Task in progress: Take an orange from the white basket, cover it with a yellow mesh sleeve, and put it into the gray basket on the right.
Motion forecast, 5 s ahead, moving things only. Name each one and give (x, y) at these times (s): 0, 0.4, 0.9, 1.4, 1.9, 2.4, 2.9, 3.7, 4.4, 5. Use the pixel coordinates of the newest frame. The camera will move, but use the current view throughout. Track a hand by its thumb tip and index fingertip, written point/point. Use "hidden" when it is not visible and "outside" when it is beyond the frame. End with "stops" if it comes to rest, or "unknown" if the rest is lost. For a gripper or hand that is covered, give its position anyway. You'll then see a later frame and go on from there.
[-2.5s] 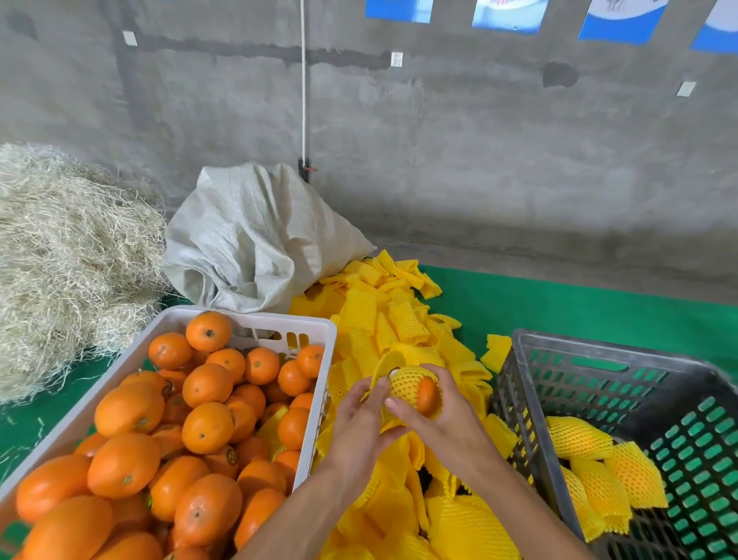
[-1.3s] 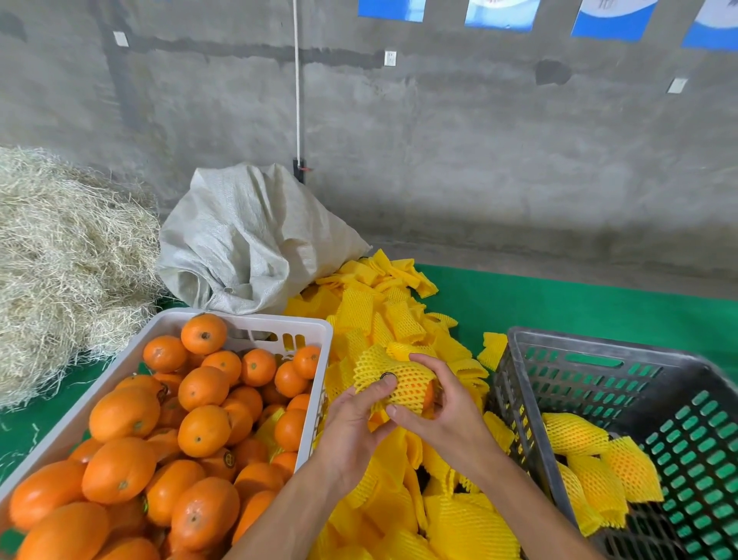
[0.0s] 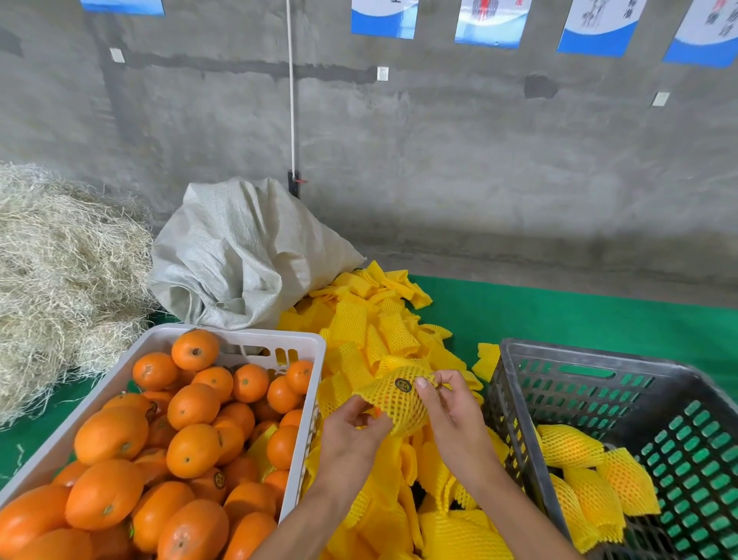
orange: (398, 403) (382, 415) (383, 420) (394, 434) (399, 433) (393, 431) (374, 413) (383, 418) (394, 398) hidden
yellow mesh sleeve: (398, 398) (390, 413) (397, 425) (396, 432) (400, 432) (396, 430) (380, 409) (388, 414) (394, 393) (566, 361)
small round sticker: (404, 384) (394, 391) (405, 406) (416, 398) (426, 391) (435, 384) hidden hidden hidden (565, 359)
left hand: (390, 413)/(392, 405) (389, 412)/(389, 404) (393, 414)/(396, 407) (381, 396)/(379, 394) (391, 397)/(395, 399) (380, 394)/(396, 400) (346, 384)/(383, 397) (352, 390)/(389, 402) (370, 403)/(382, 411) (394, 405)/(391, 399)
right hand: (422, 381)/(422, 385) (401, 397)/(392, 389) (409, 402)/(405, 407) (403, 407)/(392, 396) (413, 395)/(409, 404) (440, 380)/(425, 386) (422, 392)/(425, 403) (417, 400)/(413, 407) (393, 406)/(400, 365) (549, 381)/(586, 343)

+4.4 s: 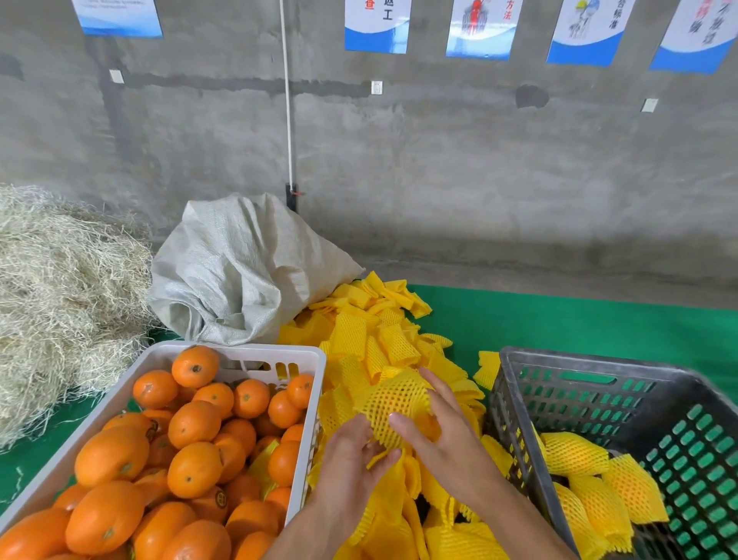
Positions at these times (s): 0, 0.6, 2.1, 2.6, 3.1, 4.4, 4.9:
yellow mesh sleeve: (394, 405) (560, 368) (572, 461) stops
yellow mesh sleeve: hidden hidden hidden (402, 407) (393, 422) (425, 454) (399, 442)
left hand: (371, 416)/(383, 423) (395, 417)/(392, 411) (407, 443)/(406, 443) (388, 423)/(395, 433) (378, 414)/(402, 416) (429, 467)/(418, 447) (408, 437)/(404, 415)
right hand: (393, 419)/(400, 377) (549, 388)/(583, 350) (466, 480)/(459, 477) (406, 422)/(417, 408) (403, 432)/(396, 421) (435, 452)/(433, 430) (402, 419)/(401, 410)

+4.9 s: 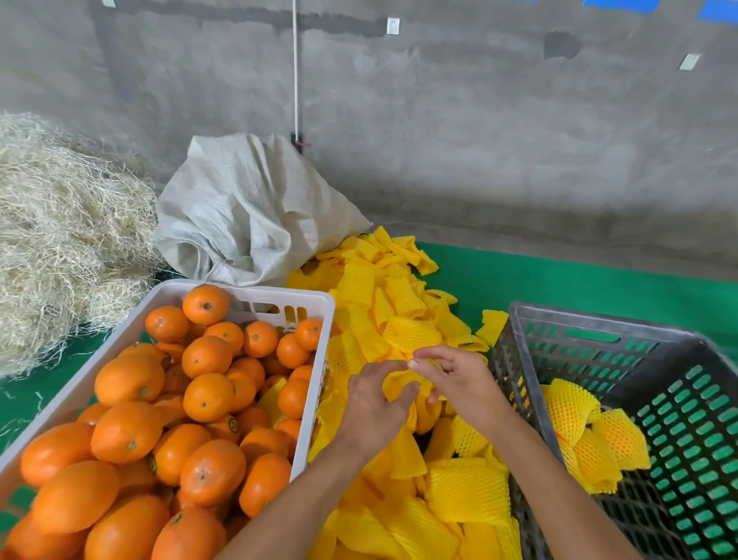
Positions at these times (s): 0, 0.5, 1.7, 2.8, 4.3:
orange: (208, 397) (208, 397) (208, 397) (337, 355) (391, 369)
yellow mesh sleeve: (406, 383) (402, 372) (411, 357) (405, 371) (387, 367)
left hand: (415, 379)/(412, 359) (382, 356)/(377, 364) (371, 336)/(373, 338) (356, 364)/(322, 317) (387, 373)/(383, 346)
right hand: (411, 361)/(410, 354) (429, 362)/(425, 361) (426, 344)/(424, 331) (413, 357)/(413, 340) (400, 353)/(390, 340)

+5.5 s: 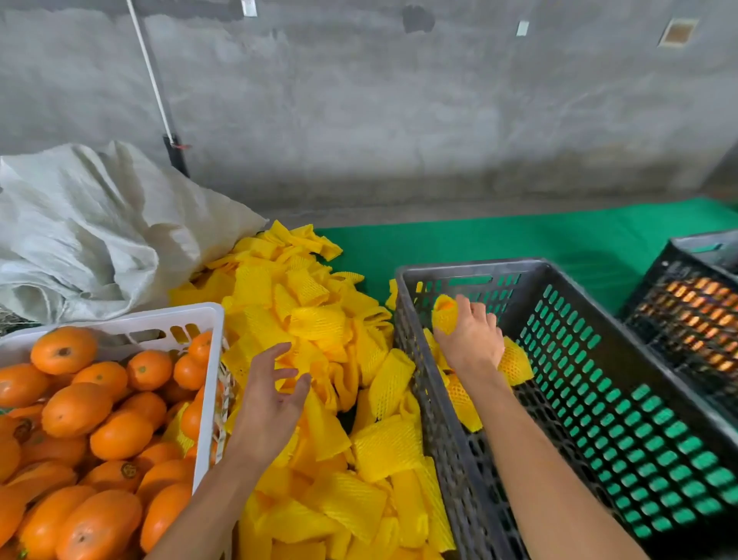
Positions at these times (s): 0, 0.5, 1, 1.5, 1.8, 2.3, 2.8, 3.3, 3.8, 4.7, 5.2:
orange: (99, 525) (99, 525) (99, 525) (99, 525) (99, 525) (99, 525) (128, 467) (158, 406) (296, 356) (296, 342) (273, 343)
yellow mesh sleeve: hidden hidden (306, 419) (311, 385) (301, 359) (298, 372) (296, 381) (303, 374) (332, 354) (327, 348) (323, 345)
left hand: (305, 374)/(290, 343) (308, 384)/(307, 364) (292, 414)/(286, 388) (327, 395)/(307, 358) (303, 360)/(294, 339) (293, 370)/(288, 347) (138, 540)/(158, 459) (200, 406)/(197, 370) (301, 349)/(308, 348) (287, 333)/(296, 339) (259, 321)/(306, 335)
right hand: (436, 329)/(461, 299) (426, 288)/(426, 284) (312, 436)/(302, 389) (307, 364)/(314, 352) (291, 356)/(300, 340) (308, 355)/(328, 369) (310, 362)/(335, 375) (314, 361)/(328, 374) (331, 348)/(341, 358) (321, 334)/(318, 328) (322, 323)/(314, 330)

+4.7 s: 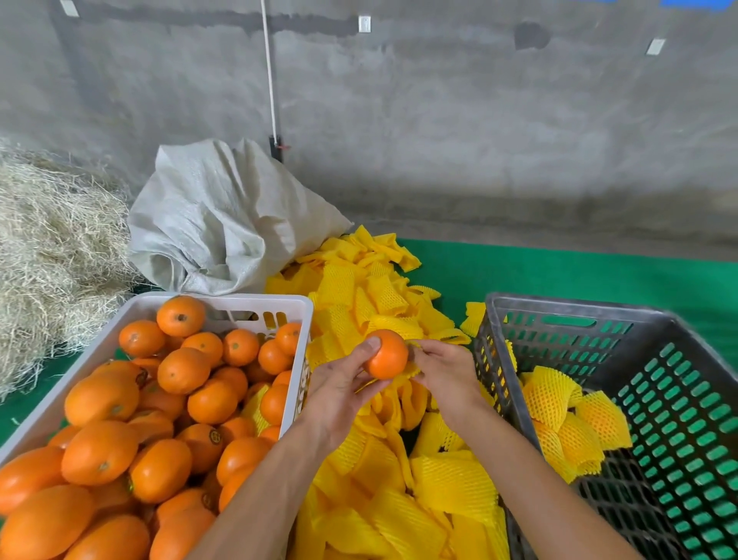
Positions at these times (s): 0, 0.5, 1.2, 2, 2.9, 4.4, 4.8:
orange: (385, 353) (363, 350) (367, 364) (393, 379) (382, 348) (361, 354) (383, 332)
yellow mesh sleeve: (409, 364) (406, 360) (400, 385) (396, 408) (381, 338) (359, 342) (383, 327)
left hand: (378, 343)/(380, 348) (354, 326)/(391, 346) (358, 335)/(396, 350) (398, 366)/(405, 362) (381, 354)/(364, 332) (374, 345)/(371, 344) (396, 366)/(357, 316)
right hand: (405, 349)/(404, 342) (408, 338)/(398, 343) (409, 337)/(401, 360) (407, 329)/(416, 367) (411, 330)/(412, 336) (388, 359)/(386, 341) (383, 344)/(406, 315)

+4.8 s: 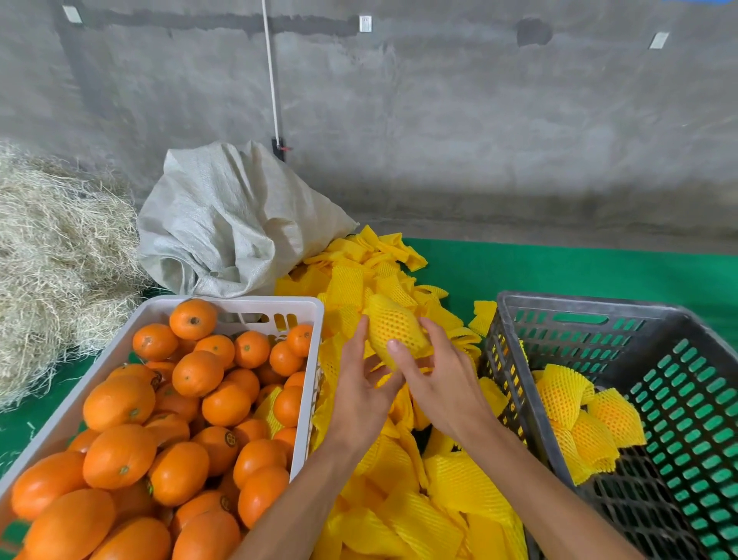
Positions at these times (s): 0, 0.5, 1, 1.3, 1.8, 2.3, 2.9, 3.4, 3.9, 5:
orange: (397, 333) (536, 311) hidden hidden hidden hidden hidden hidden hidden hidden
yellow mesh sleeve: (395, 328) (530, 298) (539, 355) hidden hidden hidden hidden hidden hidden hidden
orange: (288, 406) (288, 406) (288, 406) (288, 406) (288, 406) (288, 406) (288, 406) (288, 406) (288, 406) (405, 355)
yellow mesh sleeve: hidden (482, 414) (482, 414) (482, 414) (463, 424) (414, 378) (403, 350) (413, 362) (421, 368) (424, 385)
left hand: (409, 367)/(369, 317) (428, 386)/(399, 328) (409, 374)/(387, 336) (400, 377)/(384, 345) (401, 385)/(391, 357) (403, 356)/(406, 364) (401, 368)/(391, 343) (397, 355)/(407, 355) (369, 333)/(374, 340) (404, 345)/(407, 344)
right hand: (397, 345)/(418, 315) (509, 321)/(556, 296) (533, 359)/(562, 354) (492, 318)/(494, 312) (482, 403)/(480, 370) (404, 372)/(391, 341) (415, 357)/(408, 344) (427, 345)/(420, 342) (424, 330)/(411, 330) (424, 336)/(419, 346)

